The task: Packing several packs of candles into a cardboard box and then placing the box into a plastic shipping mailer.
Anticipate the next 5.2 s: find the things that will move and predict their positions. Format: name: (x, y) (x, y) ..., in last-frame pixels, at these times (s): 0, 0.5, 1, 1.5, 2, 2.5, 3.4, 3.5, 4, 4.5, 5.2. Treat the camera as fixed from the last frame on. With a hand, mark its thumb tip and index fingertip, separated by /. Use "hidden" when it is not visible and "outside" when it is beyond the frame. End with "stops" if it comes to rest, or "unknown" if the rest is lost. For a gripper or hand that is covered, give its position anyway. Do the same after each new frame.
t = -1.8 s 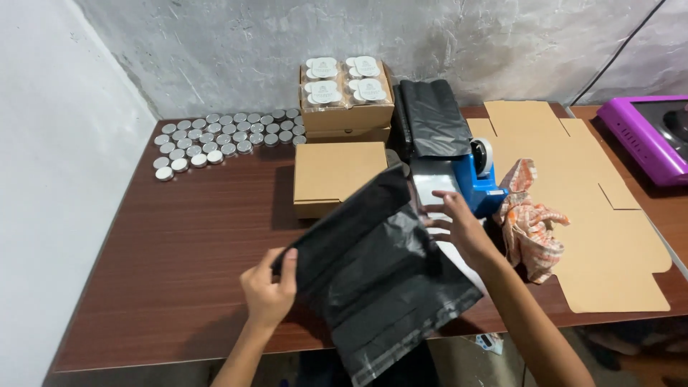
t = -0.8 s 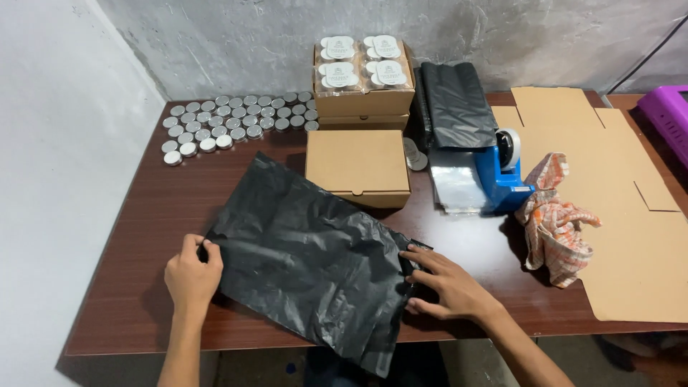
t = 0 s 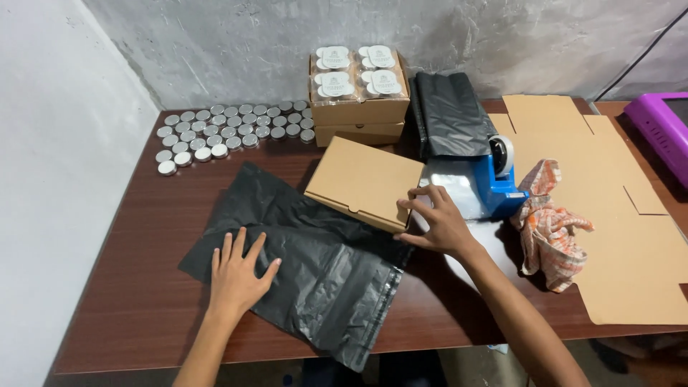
black plastic shipping mailer: (298, 263) (298, 259) (297, 234) (285, 226) (281, 212) (291, 190) (284, 192) (285, 195) (283, 215) (263, 249) (246, 252)
closed brown cardboard box: (364, 183) (367, 183) (411, 158) (436, 230) (418, 250) (412, 247) (413, 251) (412, 252) (413, 226) (403, 232) (389, 256)
left hand: (278, 260)/(263, 237) (276, 253)/(264, 228) (286, 240)/(264, 219) (352, 255)/(343, 245) (341, 236)/(338, 234) (345, 245)/(346, 238) (322, 233)/(321, 233) (325, 235)/(324, 235) (331, 262)/(336, 258) (332, 275)/(331, 262) (325, 233)/(312, 222)
right hand: (398, 235)/(401, 201) (392, 243)/(404, 179) (436, 215)/(463, 164) (473, 293)/(491, 228) (466, 311)/(466, 241) (461, 304)/(464, 235) (466, 309)/(459, 238) (466, 309)/(456, 238) (463, 288)/(462, 217) (445, 292)/(452, 227) (442, 317)/(433, 246)

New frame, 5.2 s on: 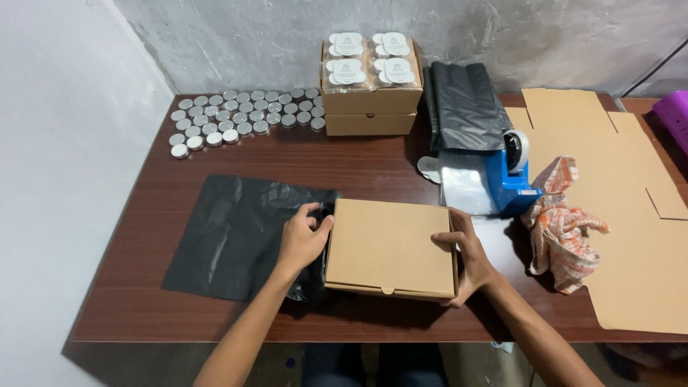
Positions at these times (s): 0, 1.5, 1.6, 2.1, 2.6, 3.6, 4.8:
black plastic shipping mailer: (249, 236) (268, 186) (268, 182) (274, 183) (268, 184) (270, 199) (317, 197)
closed brown cardboard box: (391, 247) (381, 246) (378, 253) (373, 258) (377, 258) (386, 257) (392, 284)
left hand: (329, 221)/(316, 210) (310, 249)/(304, 229) (304, 250)/(295, 233) (298, 259)/(301, 236) (299, 240)/(312, 223) (323, 248)/(327, 247) (327, 259)/(329, 251)
right hand: (442, 311)/(437, 239) (428, 314)/(431, 243) (435, 314)/(427, 243) (378, 283)/(377, 197) (363, 316)/(363, 218) (379, 301)/(373, 207) (359, 271)/(387, 213)

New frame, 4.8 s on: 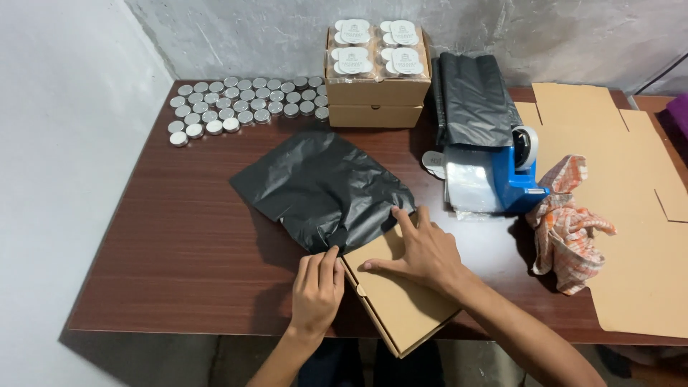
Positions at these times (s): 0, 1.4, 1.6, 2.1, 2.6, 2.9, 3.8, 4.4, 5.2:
black plastic shipping mailer: (323, 191) (335, 186) (331, 184) (312, 171) (318, 172) (325, 179) (327, 177) (341, 188) (339, 176)
closed brown cardboard box: (398, 282) (400, 280) (401, 279) (398, 275) (396, 278) (393, 275) (398, 272) (395, 277) (388, 254)
left hand: (332, 255)/(334, 247) (344, 273)/(320, 251) (344, 273)/(321, 250) (347, 270)/(326, 249) (341, 271)/(306, 248) (339, 268)/(313, 246) (354, 255)/(329, 227) (364, 300)/(332, 255) (382, 358)/(324, 259)
right hand: (364, 268)/(394, 209) (452, 255)/(419, 218) (453, 256)/(422, 222) (430, 199)/(418, 197) (415, 221)/(425, 220) (422, 243)/(431, 243) (415, 200)/(413, 192) (451, 302)/(424, 220) (454, 334)/(435, 222)

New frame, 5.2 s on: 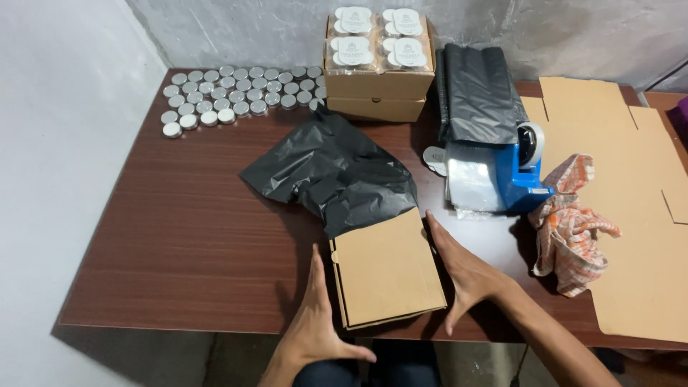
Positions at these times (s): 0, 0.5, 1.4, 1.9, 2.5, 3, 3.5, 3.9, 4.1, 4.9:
black plastic shipping mailer: (333, 172) (334, 180) (335, 190) (326, 189) (347, 177) (356, 192) (363, 200) (365, 203) (364, 203) (373, 212)
closed brown cardboard box: (382, 253) (378, 264) (369, 277) (364, 284) (359, 276) (368, 278) hidden hidden hidden hidden
left hand: (374, 358)/(317, 257) (373, 334)/(297, 261) (358, 344)/(292, 262) (374, 334)/(296, 283) (349, 316)/(309, 239) (349, 295)/(298, 234) (337, 266)/(315, 212) (311, 257)/(317, 211) (311, 245)/(329, 222) (308, 286)/(327, 284)
right hand: (447, 335)/(431, 221) (424, 325)/(410, 232) (436, 336)/(418, 226) (405, 245)/(396, 244) (390, 317)/(400, 226) (396, 294)/(409, 220) (410, 262)/(406, 202) (410, 244)/(403, 203) (417, 236)/(401, 214) (468, 252)/(436, 248)

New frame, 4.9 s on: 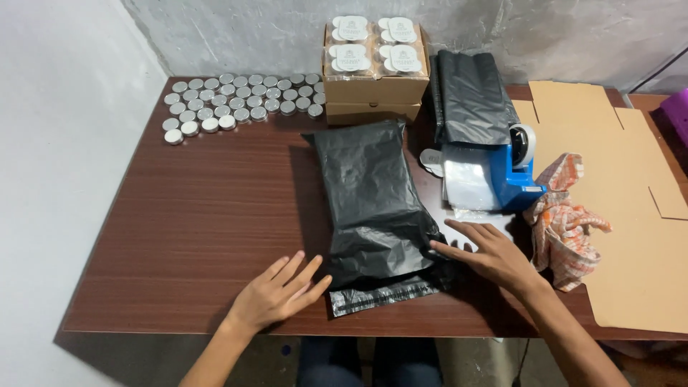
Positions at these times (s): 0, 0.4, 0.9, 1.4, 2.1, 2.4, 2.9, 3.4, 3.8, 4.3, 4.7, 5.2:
black plastic shipping mailer: (373, 210) (372, 196) (366, 183) (365, 182) (368, 178) (368, 178) (368, 179) (365, 180) (358, 182) (357, 180) (361, 183) (367, 232)
strip of clear tape: hidden hidden hidden hidden (532, 168) (533, 176) (536, 198) (444, 204) (369, 190) (371, 189) (365, 193) hidden
left hand: (311, 281)/(330, 278) (330, 252)/(338, 246) (312, 229)/(312, 226) (309, 232)/(307, 211) (361, 242)/(350, 210) (358, 239)/(350, 211) (356, 235)/(350, 210) (372, 240)/(355, 202) (373, 237)/(355, 201) (381, 238)/(369, 194) (357, 250)/(363, 200) (303, 297)/(338, 253)
right hand: (466, 246)/(435, 243) (442, 233)/(429, 232) (441, 211)/(444, 212) (403, 223)/(388, 206) (535, 174)/(542, 179) (534, 178)/(535, 186) (526, 195)/(525, 201) (445, 210)/(441, 204) (377, 195)/(368, 188) (383, 189)/(375, 175) (386, 203)/(365, 197) (437, 239)/(406, 217)

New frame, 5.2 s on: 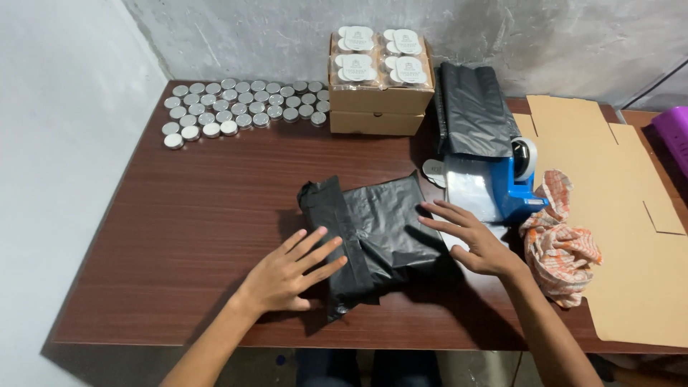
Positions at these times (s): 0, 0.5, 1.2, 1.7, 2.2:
black plastic shipping mailer: (376, 240) (375, 313) (382, 244) (380, 220) (382, 203)
left hand: (308, 305)/(348, 261) (311, 346)/(325, 344) (324, 234)/(316, 196) (332, 183)/(316, 195) (280, 226)/(275, 156)
right hand: (446, 248)/(415, 225) (453, 348)/(429, 338) (442, 244)/(436, 206) (422, 191)/(423, 200) (587, 234)/(570, 179)

